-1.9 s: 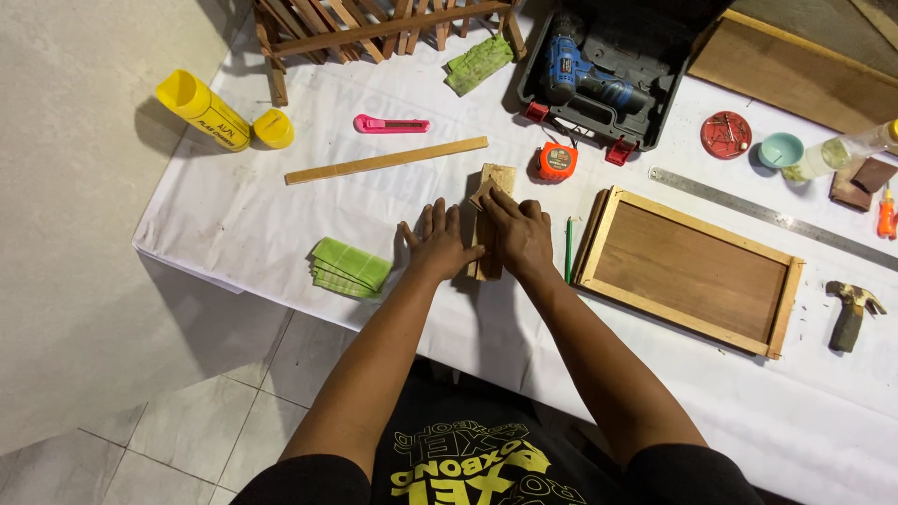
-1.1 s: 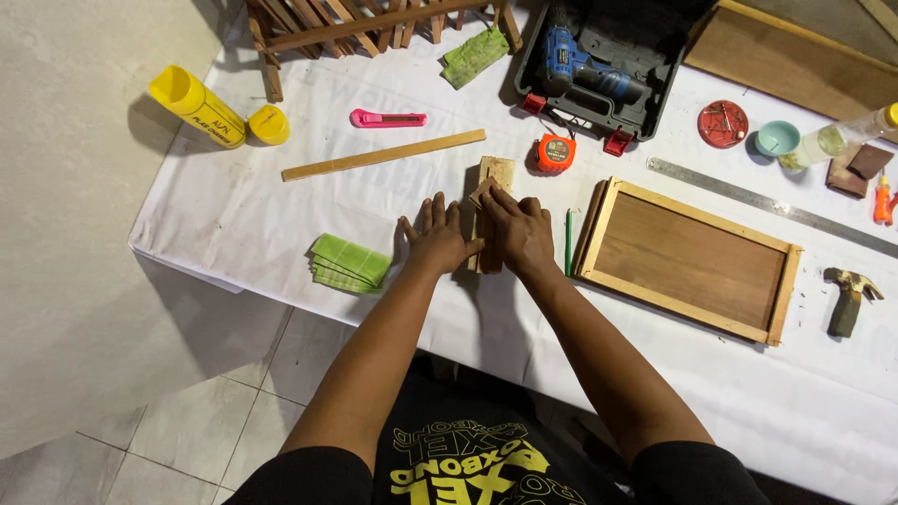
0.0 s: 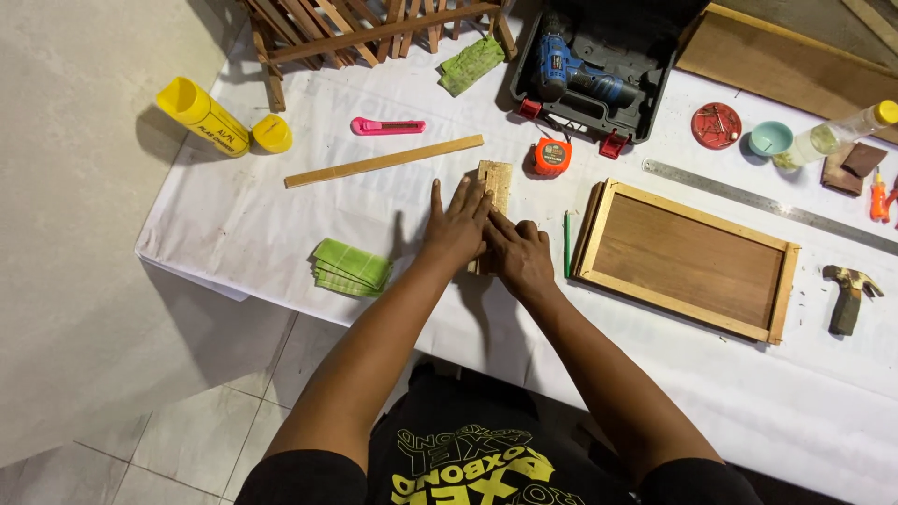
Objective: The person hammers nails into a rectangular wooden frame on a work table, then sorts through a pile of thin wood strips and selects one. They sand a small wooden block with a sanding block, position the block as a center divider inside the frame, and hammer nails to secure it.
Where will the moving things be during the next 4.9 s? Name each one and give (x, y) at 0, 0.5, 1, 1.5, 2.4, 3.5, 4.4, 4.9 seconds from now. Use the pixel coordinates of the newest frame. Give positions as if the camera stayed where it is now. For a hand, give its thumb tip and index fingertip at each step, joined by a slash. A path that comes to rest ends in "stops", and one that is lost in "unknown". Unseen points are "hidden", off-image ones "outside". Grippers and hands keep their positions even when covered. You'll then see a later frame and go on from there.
folded brown sandpaper: hidden hidden (490, 182) (489, 221) (489, 205) (490, 195) (489, 222) (507, 239)
left hand: (482, 245)/(487, 192) (482, 249)/(484, 184) (484, 247)/(475, 186) (485, 247)/(472, 183) (492, 252)/(466, 185) (491, 250)/(460, 188) (489, 243)/(461, 179) (504, 264)/(506, 202)
right hand: (492, 253)/(483, 217) (487, 238)/(483, 197) (490, 224)/(484, 182) (493, 255)/(486, 222) (491, 229)/(490, 205) (496, 223)/(490, 194) (502, 252)/(489, 221) (505, 249)/(499, 216)

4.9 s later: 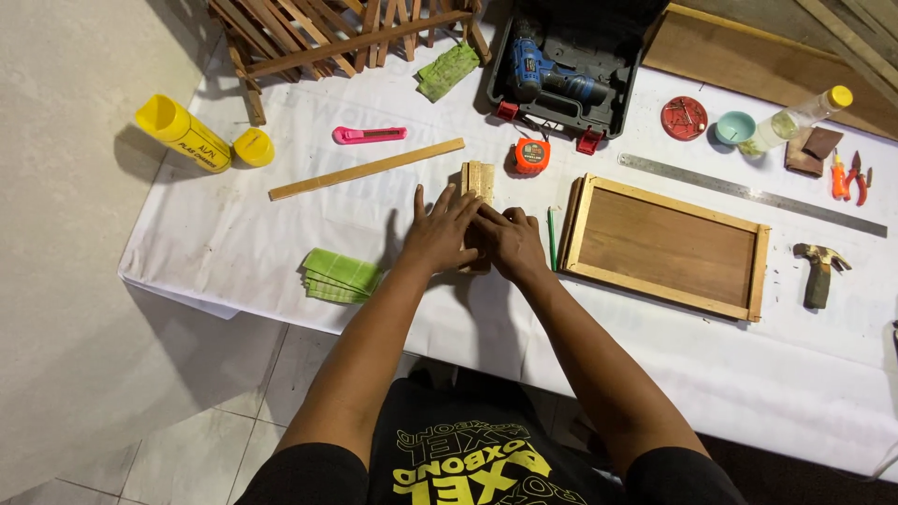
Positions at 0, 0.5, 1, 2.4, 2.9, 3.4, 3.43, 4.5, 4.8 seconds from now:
folded brown sandpaper: (479, 233) (498, 250) (516, 266) (544, 267) (532, 261) (520, 255) (520, 256) (514, 226) (507, 230)
left hand: (478, 258)/(477, 197) (478, 272)/(479, 200) (508, 263)/(514, 245) (482, 228)/(472, 210) (482, 231)/(476, 216) (498, 241)/(499, 223) (504, 246)/(506, 229) (501, 225)/(503, 194) (492, 214)/(497, 190)
right hand: (478, 243)/(470, 211) (502, 272)/(473, 256) (522, 278)/(527, 270) (483, 238)/(490, 224) (488, 235)/(494, 219) (517, 253)/(527, 231) (519, 258)/(530, 235) (526, 224)/(527, 208) (536, 218)/(522, 212)

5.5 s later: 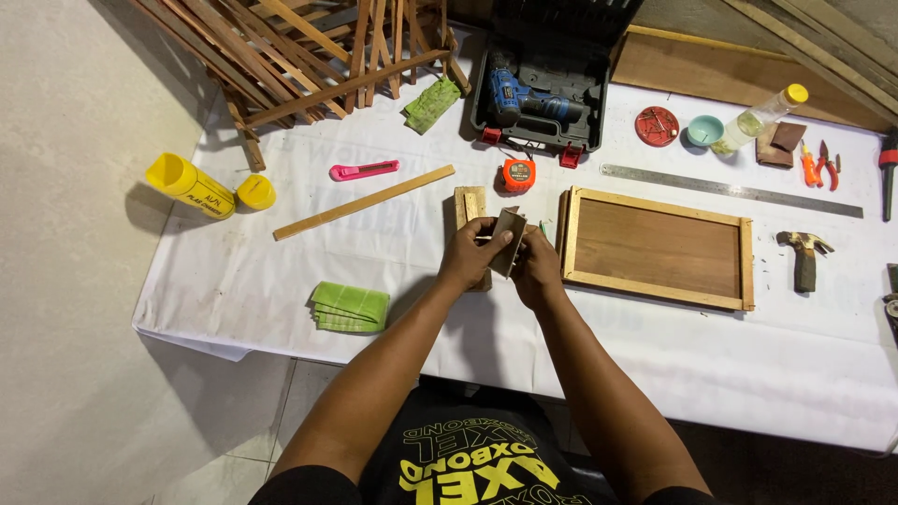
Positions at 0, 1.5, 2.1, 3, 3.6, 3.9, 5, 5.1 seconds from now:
short thin wooden strip: (473, 227) (463, 227) (448, 231) (455, 227) (457, 230) (463, 232) stops
folded brown sandpaper: (507, 241) (467, 224) (453, 193) (452, 240) (452, 244) (464, 270) (501, 262) (496, 265)
left hand: (509, 233)/(502, 226) (470, 260)/(447, 215) (472, 265)/(423, 211) (462, 265)/(417, 210) (464, 268)/(432, 209) (455, 253)/(460, 222) (477, 245)/(461, 220) (477, 247)/(460, 223)
right hand: (525, 231)/(512, 228) (490, 235)/(470, 213) (473, 213)/(453, 190) (473, 259)/(453, 238) (470, 255)/(451, 236) (483, 277)/(461, 262) (512, 270)/(513, 251) (505, 270)/(508, 250)

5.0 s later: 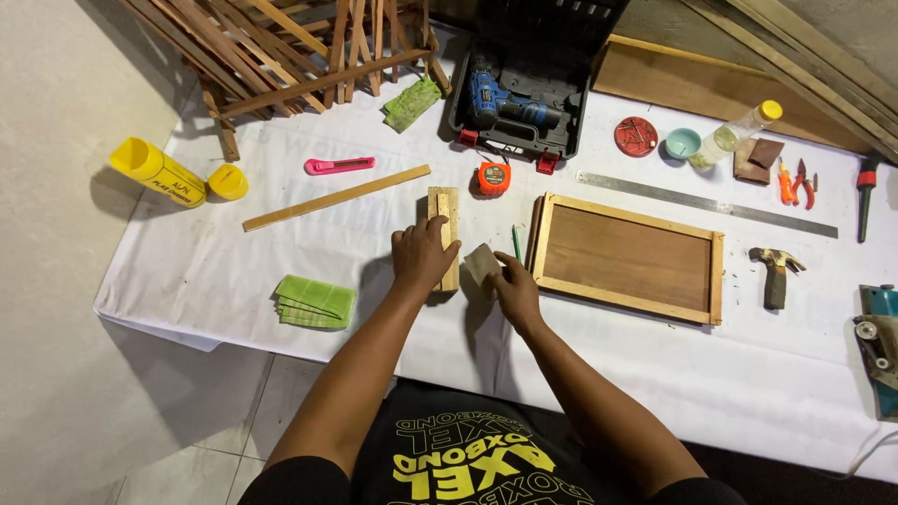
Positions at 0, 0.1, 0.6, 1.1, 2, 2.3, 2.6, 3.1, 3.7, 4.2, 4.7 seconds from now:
short thin wooden strip: (445, 238) (445, 236) (443, 228) (470, 229) (581, 251) (599, 260) (610, 267) (629, 273) stops
left hand: (459, 246)/(444, 220) (458, 248)/(443, 223) (452, 238)/(432, 216) (470, 251)/(460, 223) (575, 260)/(572, 252) (593, 268)/(586, 260) (607, 277)/(599, 260) (632, 279)/(624, 266) stops
right hand: (493, 274)/(495, 255) (486, 272)/(490, 253) (466, 234)/(465, 221) (472, 233)/(467, 229) (591, 250)/(588, 235) (612, 257)/(607, 258) (620, 270)/(616, 265) (633, 278)/(635, 262) stops

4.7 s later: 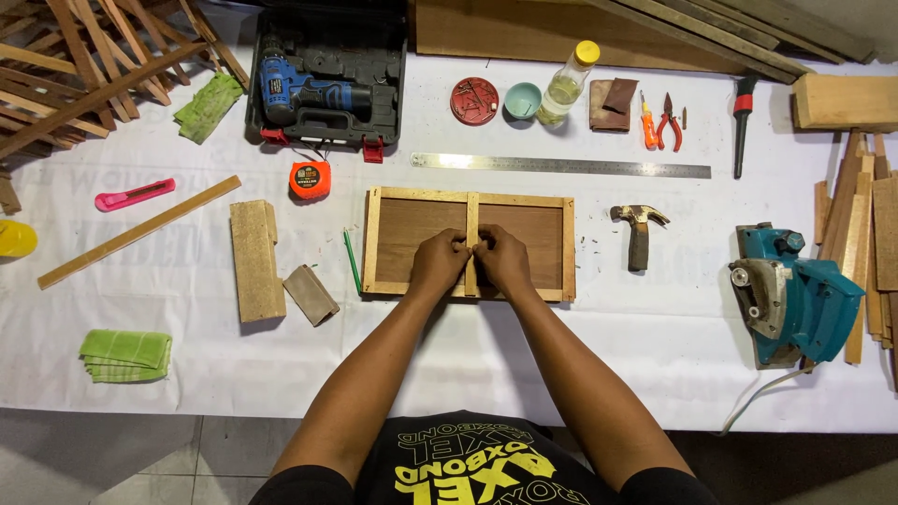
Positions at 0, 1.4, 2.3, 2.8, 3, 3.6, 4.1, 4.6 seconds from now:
orange tape measure: (310, 180) (310, 180) (310, 180) (310, 180) (310, 180) (289, 173) (264, 153) (451, 204)
left hand: (471, 248)/(464, 237) (468, 251)/(460, 236) (469, 251)/(459, 235) (397, 232)/(395, 216) (338, 208)/(334, 192) (288, 188)/(284, 158) (258, 188)/(223, 125) (420, 197)/(426, 190)
right hand: (477, 243)/(481, 228) (475, 247)/(481, 230) (474, 248)/(481, 231) (402, 223)/(400, 205) (344, 201)/(340, 184) (283, 175)/(286, 156) (264, 168)/(262, 132) (431, 202)/(439, 200)

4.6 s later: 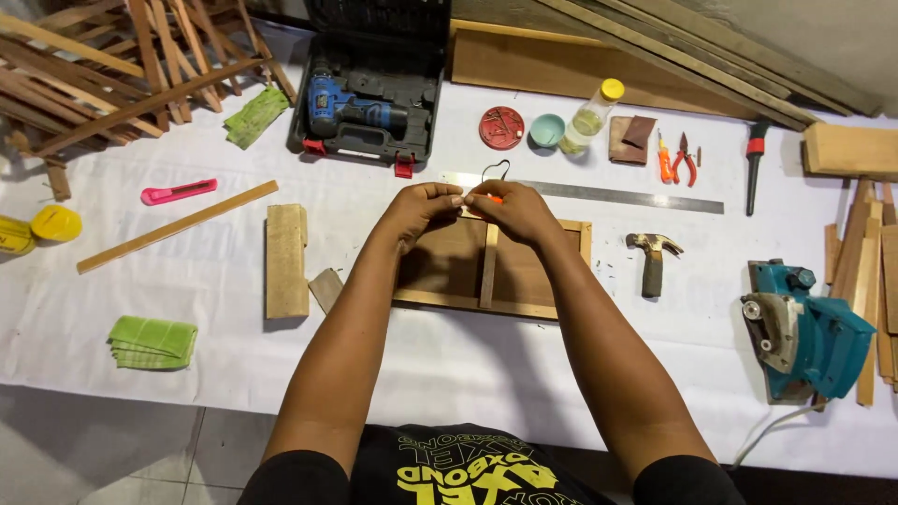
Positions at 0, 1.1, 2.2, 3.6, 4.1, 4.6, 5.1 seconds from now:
orange tape measure: (484, 206) (535, 219) (488, 323) (527, 305) (527, 307) (444, 270) (350, 209)
left hand: (456, 197)/(461, 192) (411, 196)/(409, 192) (471, 323)/(471, 320) (393, 286)/(394, 281) (394, 286)/(395, 283) (426, 270)/(424, 266) (332, 201)/(338, 184)
right hand: (470, 199)/(475, 201) (524, 208)/(528, 211) (473, 330)/(488, 328) (516, 298)/(516, 297) (513, 299)/(515, 301) (424, 274)/(438, 258) (337, 232)/(329, 181)

